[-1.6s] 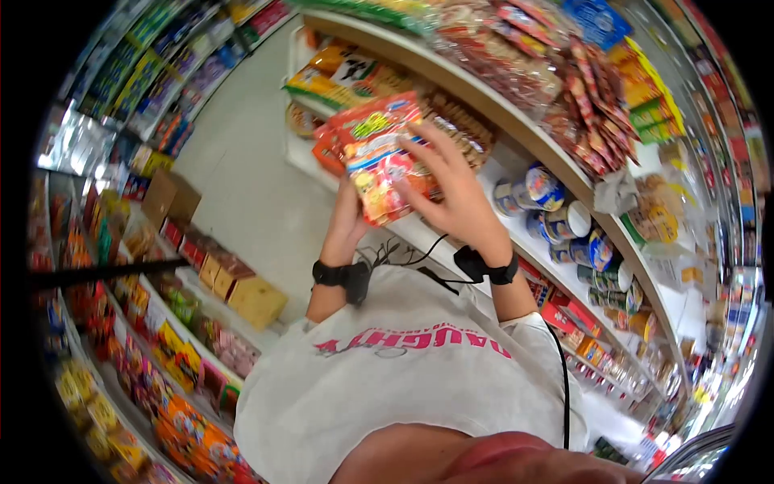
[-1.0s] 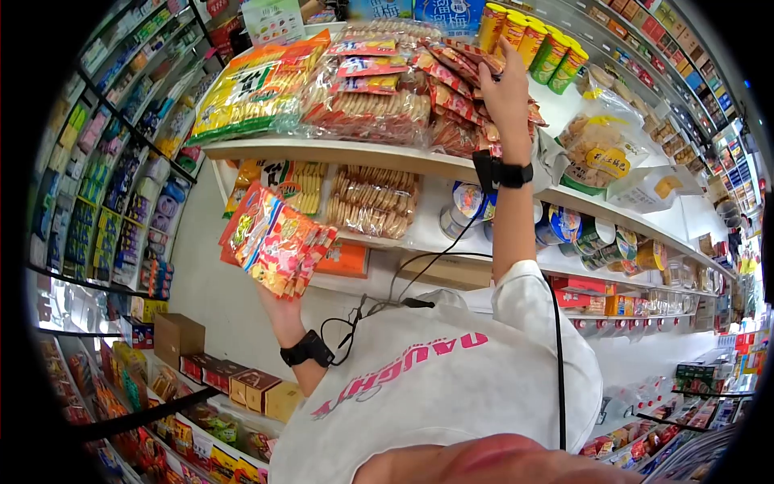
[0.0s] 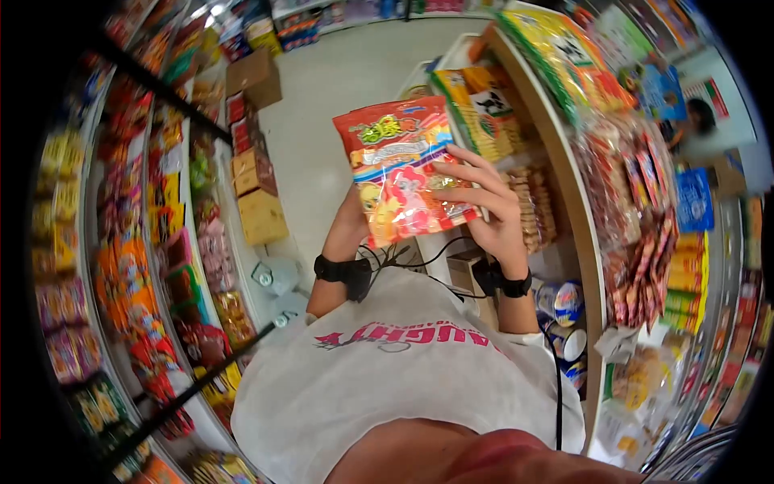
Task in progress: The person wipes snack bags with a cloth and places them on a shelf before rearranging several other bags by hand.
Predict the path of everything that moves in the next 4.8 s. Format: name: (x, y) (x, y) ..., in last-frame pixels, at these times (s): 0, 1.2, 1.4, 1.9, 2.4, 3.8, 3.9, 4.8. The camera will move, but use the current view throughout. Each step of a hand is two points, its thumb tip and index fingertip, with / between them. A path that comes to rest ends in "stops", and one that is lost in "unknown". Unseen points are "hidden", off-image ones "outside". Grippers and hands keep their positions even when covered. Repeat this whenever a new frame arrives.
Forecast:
stack of red cartoon snack bags: (381, 172) (285, 417) (280, 450) (244, 482) (210, 472) (205, 462) (205, 459) (201, 451)
red cartoon snack bags: (406, 169) (273, 394) (271, 433) (235, 474) (203, 467) (201, 460) (201, 458) (196, 444)
left hand: (372, 169)/(390, 160) (282, 427)/(270, 403) (283, 462)/(267, 439) outside/(238, 474) (210, 478)/(205, 473) (209, 443)/(192, 461) (212, 443)/(193, 460) (200, 431)/(183, 446)
right hand: (464, 209)/(440, 193) (289, 396)/(279, 380) (281, 433)/(272, 415) (236, 473)/(227, 456) (208, 463)/(195, 454) (181, 445)/(177, 434) (180, 441)/(169, 437) (178, 425)/(169, 432)

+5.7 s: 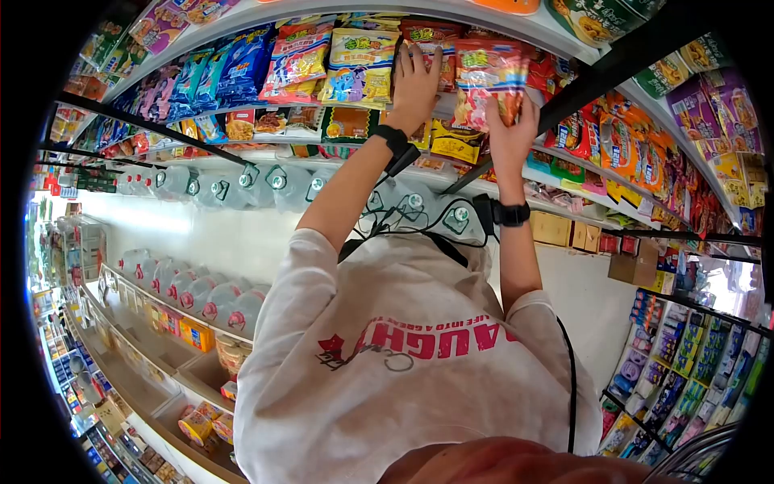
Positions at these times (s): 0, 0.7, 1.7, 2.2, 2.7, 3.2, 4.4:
stack of red cartoon snack bags: (428, 56) (431, 41) (434, 36) (437, 38) (428, 43) (427, 36) (419, 41)
red cartoon snack bags: (490, 82) (501, 125) (504, 156) (491, 159) (488, 105) (493, 100) (469, 67)
left hand: (437, 93)/(440, 49) (433, 50)/(439, 23) (434, 53)/(445, 20) (437, 51)/(440, 20) (440, 78)/(450, 77) (415, 50)/(430, 47) (437, 41)/(438, 45)
right hand: (491, 101)/(514, 91) (501, 146)/(519, 139) (504, 181)/(528, 167) (492, 183)/(515, 171) (491, 126)/(513, 115) (497, 122)/(517, 111) (481, 75)/(496, 70)

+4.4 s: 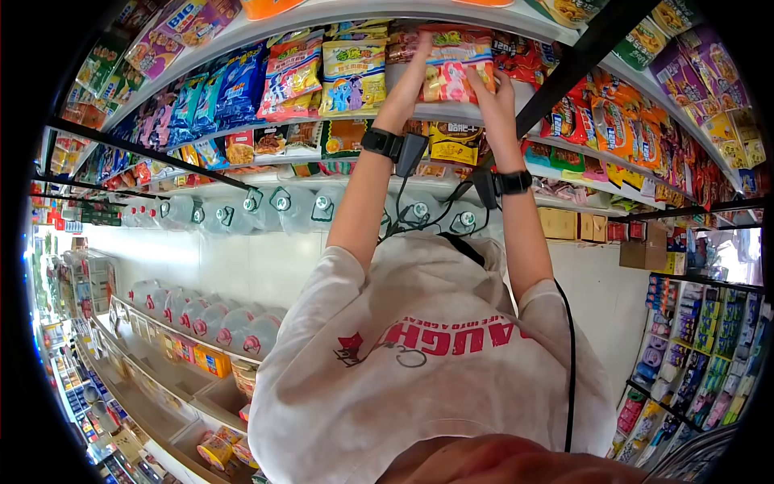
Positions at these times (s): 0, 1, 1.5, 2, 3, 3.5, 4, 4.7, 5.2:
stack of red cartoon snack bags: (406, 46) (408, 40) (427, 42) (412, 29) (424, 41) (421, 41) (409, 37) (412, 46) (425, 40)
red cartoon snack bags: (457, 65) (420, 39) (436, 40) hidden hidden hidden hidden hidden hidden
left hand: (424, 43)/(425, 48) (426, 66)/(425, 64) (457, 43)/(459, 31) (441, 24)/(435, 14) (479, 41)/(459, 17) (453, 80)/(435, 69) (416, 47)/(410, 52) (413, 47)/(416, 47) (417, 44)/(424, 42)
right hand: (470, 71)/(484, 65) (444, 40)/(442, 36) (475, 85)/(468, 72) (551, 177)/(542, 163) (546, 281)/(538, 267) (583, 360)/(579, 346) (595, 356)/(591, 345) (591, 312)/(586, 299) (586, 301)/(580, 288)

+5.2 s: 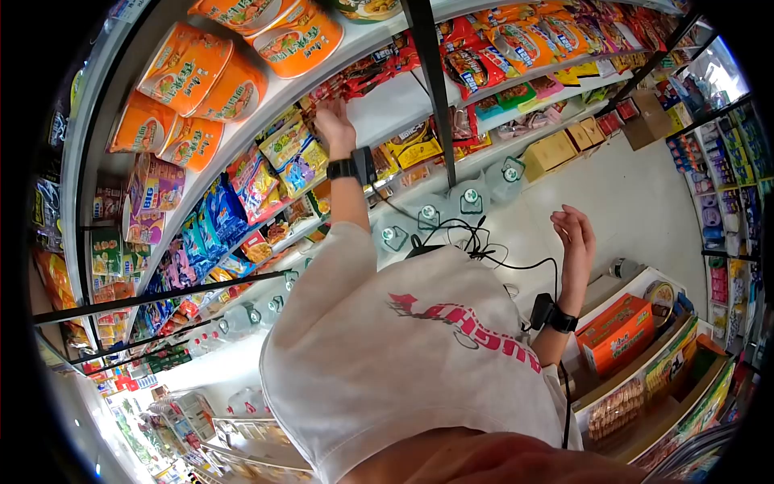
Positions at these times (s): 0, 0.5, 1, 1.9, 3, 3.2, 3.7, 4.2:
left hand: (321, 101)/(324, 95) (311, 88)/(317, 86) (306, 99)/(314, 88) (325, 97)/(328, 97) (331, 99)/(340, 98) (368, 95)/(385, 90) (625, 154)/(614, 163) (712, 354)/(707, 353)
right hand: (574, 217)/(565, 208) (579, 222)/(570, 212) (580, 225)/(571, 216) (572, 224)/(563, 216) (568, 229)/(560, 221) (596, 240)/(590, 232) (647, 436)/(653, 429) outside

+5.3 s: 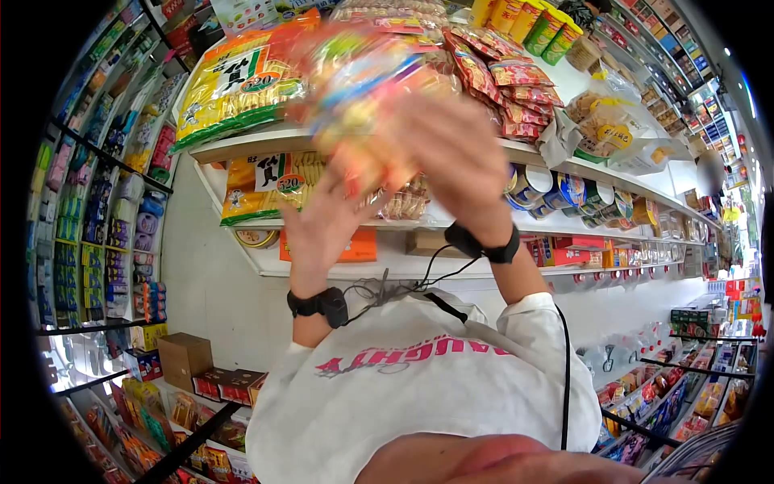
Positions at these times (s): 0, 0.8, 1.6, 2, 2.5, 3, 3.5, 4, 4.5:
stack of red cartoon snack bags: (360, 103) (324, 146) (324, 150) (314, 155) (312, 154) (305, 166) (301, 173) (302, 179) (303, 181)
red cartoon snack bag: (486, 44) (486, 44) (486, 44) (486, 44) (474, 35) stops
left hand: (271, 193)/(347, 150) (293, 155)/(297, 144) (295, 159)/(295, 149) (294, 163)/(284, 154) (295, 165)/(284, 157) (290, 174)/(274, 164) (288, 181)/(273, 170) stops
right hand: (412, 150)/(398, 132) (523, 3)/outside (465, 37)/(478, 46) (464, 34)/(477, 48) (467, 35)/(483, 49) (468, 31)/(478, 41) (459, 31)/(471, 44) (461, 28)/(472, 38) (463, 39)/(468, 30)

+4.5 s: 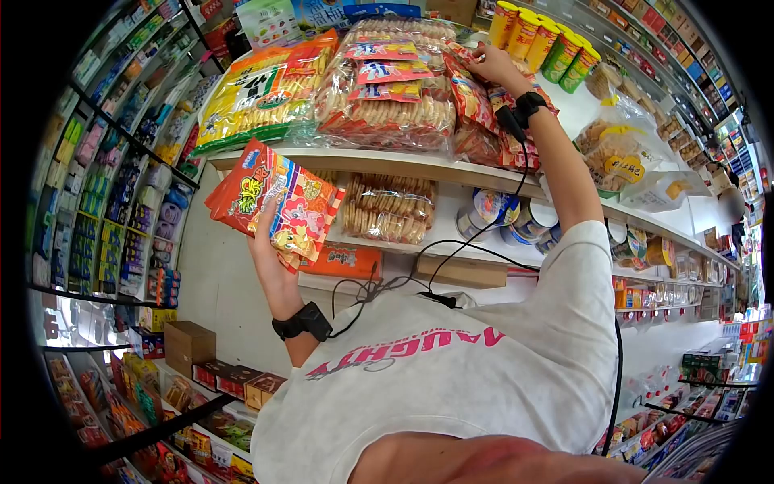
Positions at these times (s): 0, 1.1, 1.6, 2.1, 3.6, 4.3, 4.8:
stack of red cartoon snack bags: (275, 203) (314, 191) (273, 233) (265, 242) (393, 477) outside outside
red cartoon snack bag: (464, 56) (313, 79) (270, 190) (255, 212) (362, 438) outside outside
left hand: (272, 204)/(265, 191) (270, 190)/(302, 171) (258, 230)/(271, 201) (270, 252)/(265, 220) outside/(367, 475) outside outside
right hand: (466, 64)/(474, 55) (361, 121)/(332, 110) (307, 264)/(275, 232) (299, 229)/(295, 175) (405, 454)/(358, 434) outside outside

